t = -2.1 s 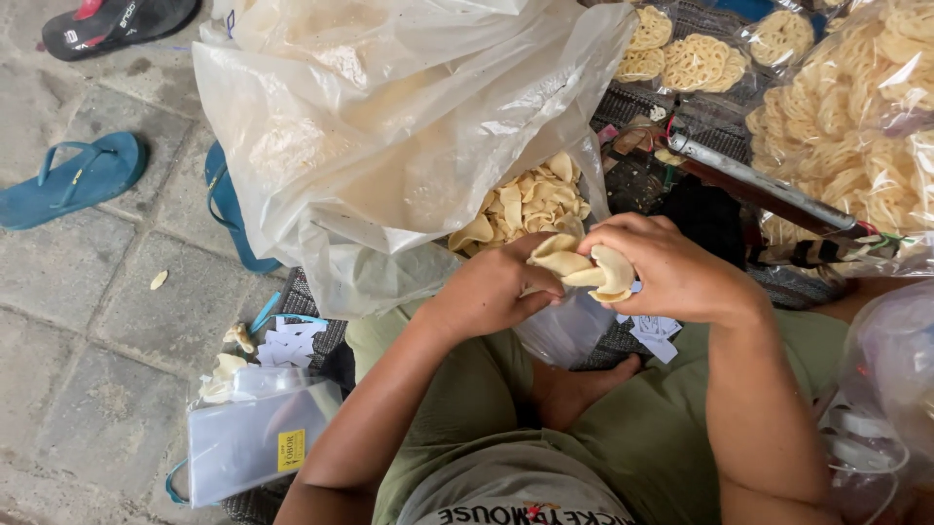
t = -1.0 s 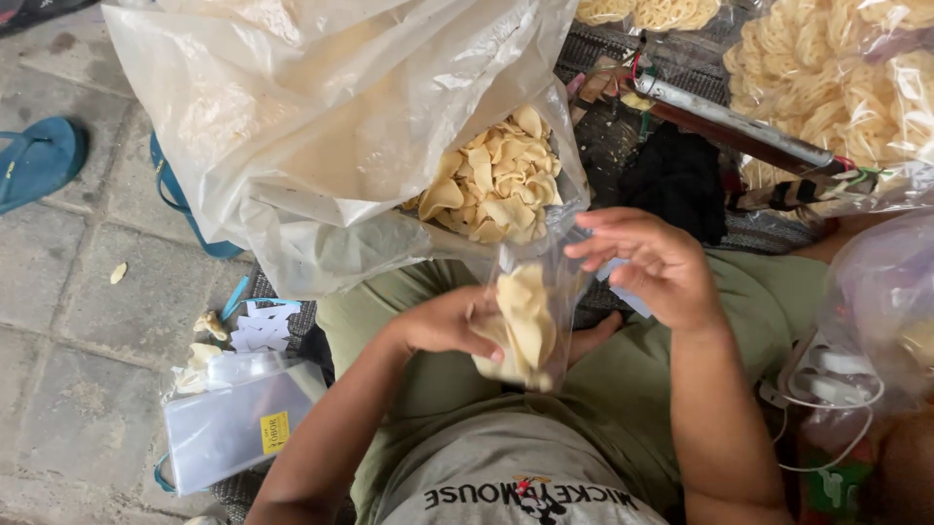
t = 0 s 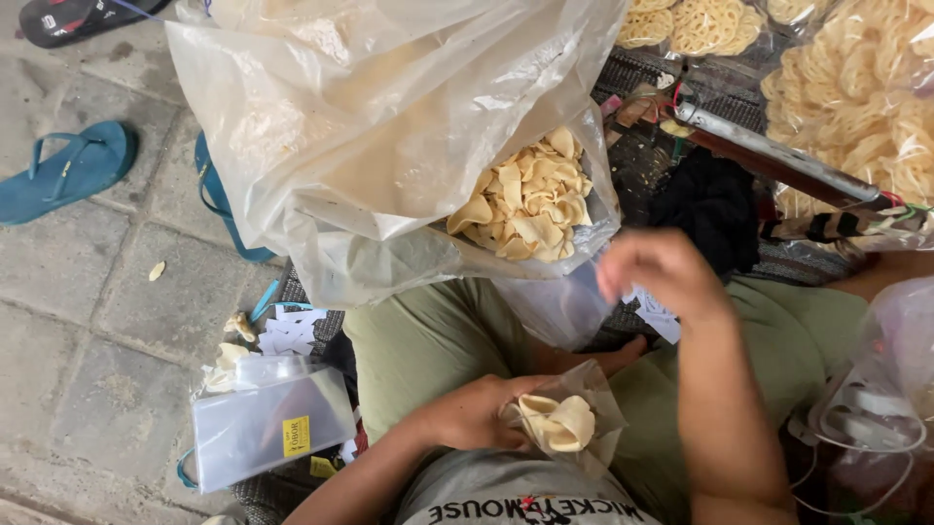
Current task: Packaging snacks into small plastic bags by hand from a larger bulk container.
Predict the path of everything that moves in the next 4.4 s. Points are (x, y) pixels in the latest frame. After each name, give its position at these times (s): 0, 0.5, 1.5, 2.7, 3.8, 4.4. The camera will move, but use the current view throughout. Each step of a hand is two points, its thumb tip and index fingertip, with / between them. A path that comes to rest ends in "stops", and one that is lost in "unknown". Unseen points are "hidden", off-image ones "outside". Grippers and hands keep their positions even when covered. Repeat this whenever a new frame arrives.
small clear plastic snack bag: (563, 420) (515, 355) (530, 253) (557, 293) (554, 340) (569, 380)
handful of pale curved crackers: (563, 423) (522, 345) hidden hidden hidden hidden
handful of pale curved crackers: hidden (553, 189) (577, 122) (617, 239) (577, 309) (590, 357)
left hand: (527, 448)/(566, 383) (515, 397)/(513, 312) (527, 293)/(521, 224) (529, 274)/(555, 256) (547, 312)/(570, 300) (586, 349)/(606, 335)
right hand: (606, 303)/(592, 281) (530, 197)/(533, 189) (583, 132)/(583, 113) (622, 216)/(602, 229) (604, 308)/(605, 300) (594, 374)/(617, 348)

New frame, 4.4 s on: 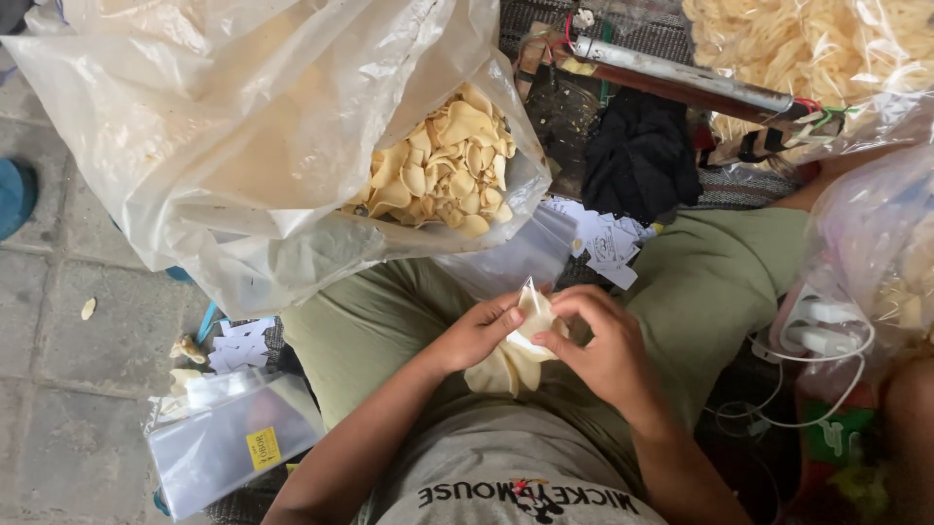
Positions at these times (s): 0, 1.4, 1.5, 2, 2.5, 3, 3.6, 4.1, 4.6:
white printed paper label: hidden (609, 235) (616, 242) (625, 242) (625, 240) (617, 243) (644, 244) (569, 307) (540, 347)
left hand: (527, 313)/(549, 295) (517, 363)/(531, 286) (518, 364)/(534, 286) (515, 372)/(536, 283) (515, 369)/(534, 280) (519, 366)/(539, 280) (512, 351)/(524, 271) (533, 351)/(543, 286) (529, 370)/(546, 311)
right hand: (533, 338)/(553, 307) (611, 245)/(620, 242) (627, 251)/(633, 243) (628, 254)/(649, 234) (628, 254)/(637, 239) (616, 257)/(636, 237) (637, 239)/(650, 241) (576, 301)/(591, 311) (545, 364)/(569, 360)

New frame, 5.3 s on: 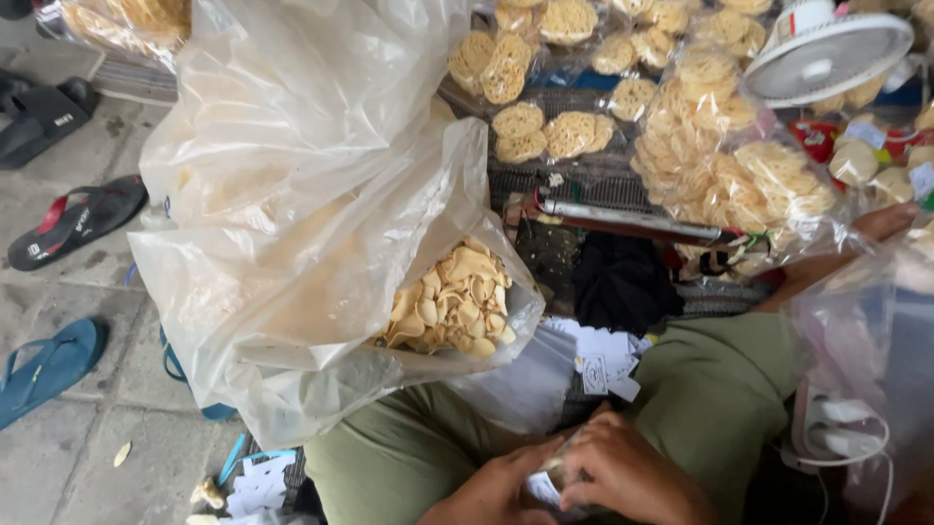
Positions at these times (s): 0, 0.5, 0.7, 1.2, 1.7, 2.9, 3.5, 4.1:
small clear plastic snack bag: (555, 478) (560, 436) (560, 453) (553, 445) (557, 399) (517, 386) (558, 376) (562, 366)
white printed paper label: (544, 489) (553, 452) (559, 477) (549, 460) hidden (509, 419) hidden hidden
left hand: (559, 521)/(567, 441) (571, 464)/(577, 415) (569, 504)/(589, 423) (554, 471)/(544, 373) (497, 420)/(535, 344) (522, 434)/(472, 355) (545, 390)/(545, 386) (529, 352)/(534, 339)
right hand: (559, 512)/(571, 488) (588, 471)/(560, 429) (554, 465)/(555, 449) (646, 452)/(611, 408) (618, 384)/(614, 375) (605, 380)/(603, 336) (605, 389)/(608, 382) (627, 360)/(609, 364)

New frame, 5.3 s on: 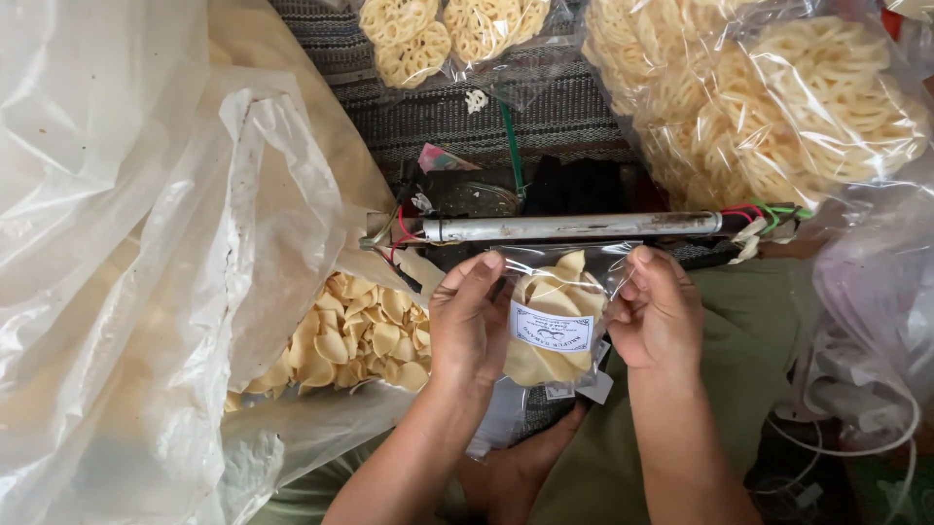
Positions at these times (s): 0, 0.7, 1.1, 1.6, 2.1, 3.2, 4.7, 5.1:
small clear plastic snack bag: (556, 314) (558, 311) (564, 375) outside hidden hidden hidden hidden
small clear plastic snack bag: hidden hidden hidden hidden hidden (503, 364) outside outside
white printed paper label: (552, 328) (554, 325) (566, 425) outside hidden hidden hidden hidden
large translucent bulk bag of crackers: (182, 270) (182, 270) (182, 270) (182, 270) (182, 270) (182, 270) (69, 369) (105, 340)
left hand: (496, 261)/(496, 259) (501, 255)/(501, 256) (545, 457)/(539, 447) outside (541, 452)/(508, 426) (499, 378)/(489, 368) outside outside
right hand: (638, 255)/(636, 260) (643, 252)/(642, 259) (581, 408)/(573, 390) outside/(618, 465) (694, 422)/(655, 398) (517, 462)/(511, 446) (48, 432)/outside (170, 342)/(98, 313)

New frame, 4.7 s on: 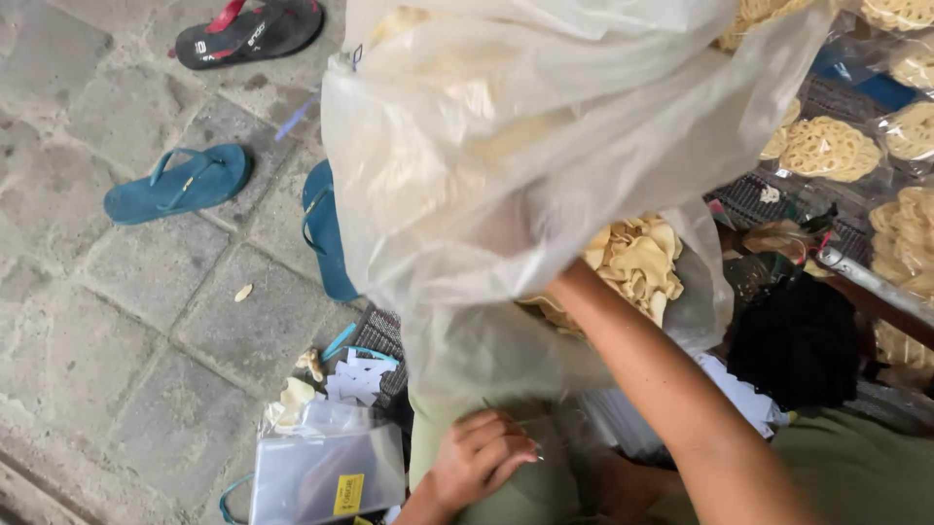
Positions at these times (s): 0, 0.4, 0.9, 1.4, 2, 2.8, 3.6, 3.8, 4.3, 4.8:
small clear plastic snack bag: (562, 445) (548, 425) (564, 460) (646, 430) (671, 432) (619, 493) (668, 453) (652, 445) (670, 455) outside
large translucent bulk bag of crackers: (533, 175) (521, 176) (522, 184) (564, 246) stops
handful of pale curved crackers: hidden hidden hidden (681, 339) (683, 399) (613, 505) (626, 484) (621, 468) (624, 486) hidden
handful of pale curved crackers: hidden hidden hidden hidden hidden hidden (696, 439) (685, 418) (690, 439) outside
left hand: (534, 454)/(530, 443) (530, 435)/(519, 427) (525, 438)/(527, 436) (632, 418)/(630, 417) (662, 439)/(667, 439) outside/(635, 486) (641, 502)/(648, 409) (631, 484)/(636, 397) (635, 493)/(634, 411) outside/(674, 510)
right hand: (495, 203)/(529, 118) (522, 202)/(520, 153) (603, 288)/(569, 269) (694, 338)/(685, 305) (681, 409)/(677, 387) (676, 348)/(668, 326) (739, 419)/(706, 404) (746, 422)/(705, 417) (704, 397)/(702, 395) (662, 371)/(662, 320)

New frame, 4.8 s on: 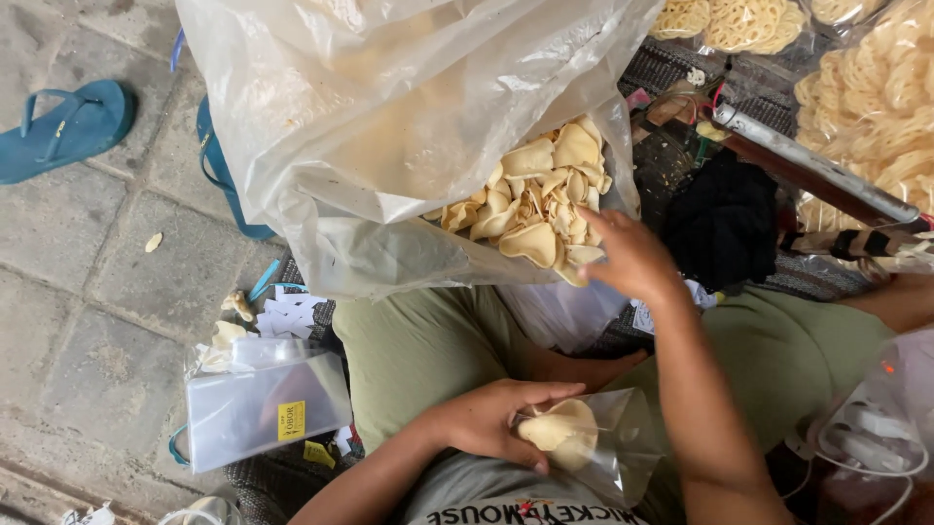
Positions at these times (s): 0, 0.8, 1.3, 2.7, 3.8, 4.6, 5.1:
small clear plastic snack bag: (584, 437) (537, 371) (497, 352) (514, 311) (559, 316) (565, 321) (535, 374)
handful of pale curved crackers: (562, 432) (525, 374) (494, 350) (517, 306) hidden hidden hidden
handful of pale curved crackers: hidden hidden hidden (583, 162) (566, 271) (552, 303) (528, 353)
left hand: (544, 470)/(580, 386) (518, 417)/(537, 337) (484, 394)/(506, 313) (528, 338)/(521, 278) (543, 363)/(547, 284) (545, 372)/(550, 280) (521, 428)/(524, 329)
right hand: (577, 264)/(574, 214) (556, 206)/(541, 180) (506, 225)/(532, 154) (568, 180)/(571, 155) (599, 268)/(585, 249) (584, 304)/(580, 292) (535, 229)/(535, 227)

